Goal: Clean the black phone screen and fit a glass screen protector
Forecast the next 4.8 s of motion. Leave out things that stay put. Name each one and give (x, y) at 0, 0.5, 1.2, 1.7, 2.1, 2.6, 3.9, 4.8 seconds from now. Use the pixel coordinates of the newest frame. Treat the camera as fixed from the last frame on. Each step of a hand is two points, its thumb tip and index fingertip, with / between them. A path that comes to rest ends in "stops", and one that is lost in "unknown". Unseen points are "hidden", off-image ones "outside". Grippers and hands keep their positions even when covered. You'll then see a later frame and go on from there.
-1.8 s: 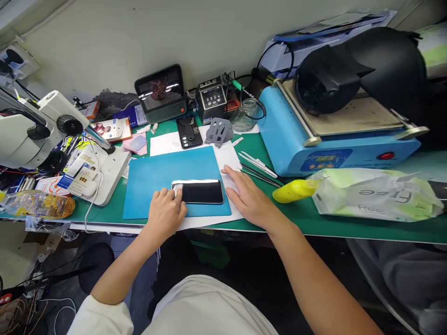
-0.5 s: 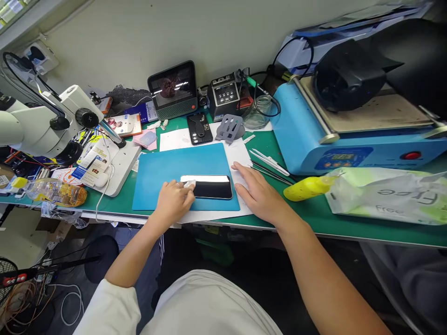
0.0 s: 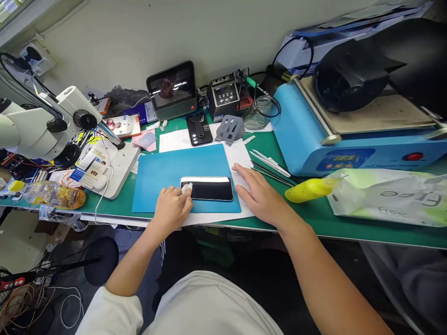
white cleaning wipe: (186, 188) (181, 183) (184, 183) (182, 180) (178, 183) (177, 181) (213, 175) (215, 173)
left hand: (186, 196)/(190, 192) (184, 190)/(185, 184) (186, 191)/(188, 185) (184, 190)/(184, 183) (180, 191)/(180, 183) (183, 190)/(186, 181) (217, 191)/(218, 183) (221, 187)/(220, 182)

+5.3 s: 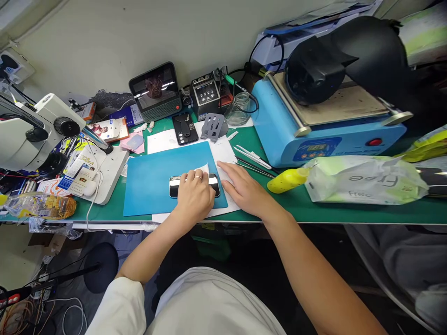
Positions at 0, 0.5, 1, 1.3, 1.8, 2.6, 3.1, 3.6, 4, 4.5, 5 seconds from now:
white cleaning wipe: (200, 171) (192, 174) (184, 176) (168, 187) (170, 180) (171, 175) (194, 174) (172, 182) (192, 176) (206, 182) (173, 190)
left hand: (210, 186)/(208, 177) (202, 193)/(202, 179) (194, 195)/(193, 180) (180, 206)/(177, 190) (180, 197)/(177, 183) (180, 187)/(177, 176) (201, 187)/(201, 176) (179, 199)/(181, 184) (202, 195)/(200, 179) (224, 212)/(210, 185) (194, 213)/(182, 193)

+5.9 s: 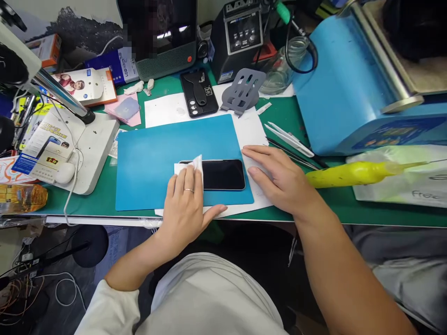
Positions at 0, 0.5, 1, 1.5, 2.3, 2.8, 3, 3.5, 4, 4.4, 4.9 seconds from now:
white cleaning wipe: (189, 167) (185, 169) (190, 173) (181, 177) (176, 147) (174, 156) (174, 158) (182, 146) hidden hidden hidden
clear glass screen protector: (217, 174) (217, 174) (217, 174) (217, 174) (217, 174) (217, 174) (217, 174) (196, 177) stops
left hand: (226, 205)/(200, 171) (214, 200)/(195, 176) (216, 199)/(202, 177) (208, 199)/(193, 176) (165, 154)/(177, 152) (179, 192)/(182, 154) (181, 194)/(185, 149) (190, 195)/(191, 152) (191, 196)/(192, 149) (191, 195)/(191, 150) (191, 196)/(192, 154)
right hand: (251, 169)/(238, 151) (246, 173)/(234, 153) (246, 172)/(234, 153) (247, 174)/(233, 153) (247, 175)/(228, 160) (185, 170)/(177, 169) (183, 171)/(177, 170) (183, 166)/(180, 169) (186, 164)/(181, 165) (185, 163)/(181, 167) (186, 161)/(182, 169)

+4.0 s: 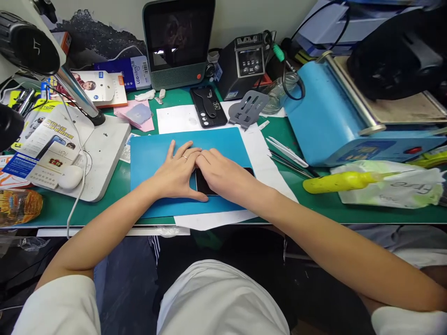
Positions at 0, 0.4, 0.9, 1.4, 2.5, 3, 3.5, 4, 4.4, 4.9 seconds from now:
white cleaning wipe: hidden hidden hidden hidden (201, 150) (203, 147) (204, 147) (206, 148) (215, 161) (205, 181)
clear glass screen protector: (207, 184) (210, 184) (210, 184) (211, 185) (231, 178) (235, 162) (228, 153) stops
left hand: (210, 201)/(208, 155) (210, 200)/(208, 156) (210, 201)/(208, 160) (210, 202)/(208, 161) (211, 197)/(217, 166) (209, 166)/(212, 165) (187, 150)/(191, 150) (197, 145)/(206, 139) (211, 179)/(226, 177) (226, 228)/(219, 178)
right hand: (203, 169)/(196, 170) (202, 169)/(197, 172) (203, 166)/(199, 174) (205, 165)/(201, 174) (274, 172)/(261, 159) (271, 165)/(251, 158) (271, 155)/(260, 141) (291, 165)/(279, 159) (282, 166)/(272, 164) (279, 165)/(270, 165)

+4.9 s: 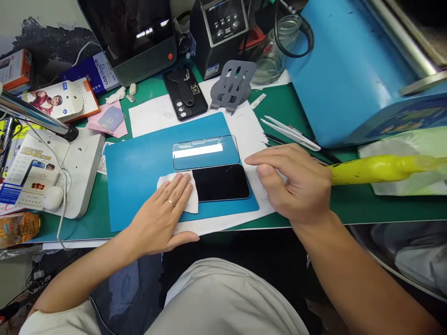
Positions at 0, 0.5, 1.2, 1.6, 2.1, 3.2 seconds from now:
white cleaning wipe: (179, 191) (183, 191) (203, 190) (178, 200) (207, 180) (179, 203)
left hand: (202, 242)/(195, 185) (224, 222)/(195, 181) (247, 219)/(211, 180) (215, 220)/(184, 186) (261, 212)/(216, 168) (212, 223)/(186, 187)
right hand: (257, 167)/(244, 167) (262, 168)/(243, 168) (266, 164)/(249, 151) (259, 165)/(242, 156) (268, 158)/(249, 151) (262, 165)/(239, 156)

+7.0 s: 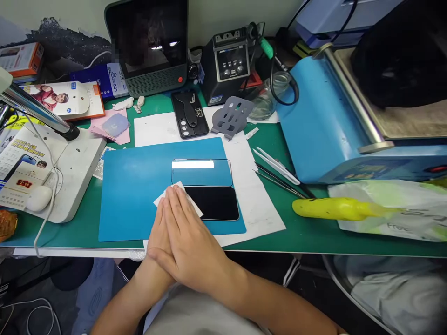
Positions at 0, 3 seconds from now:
white cleaning wipe: (179, 200) (164, 200)
right hand: (145, 250)/(161, 196) (153, 244)/(162, 193)

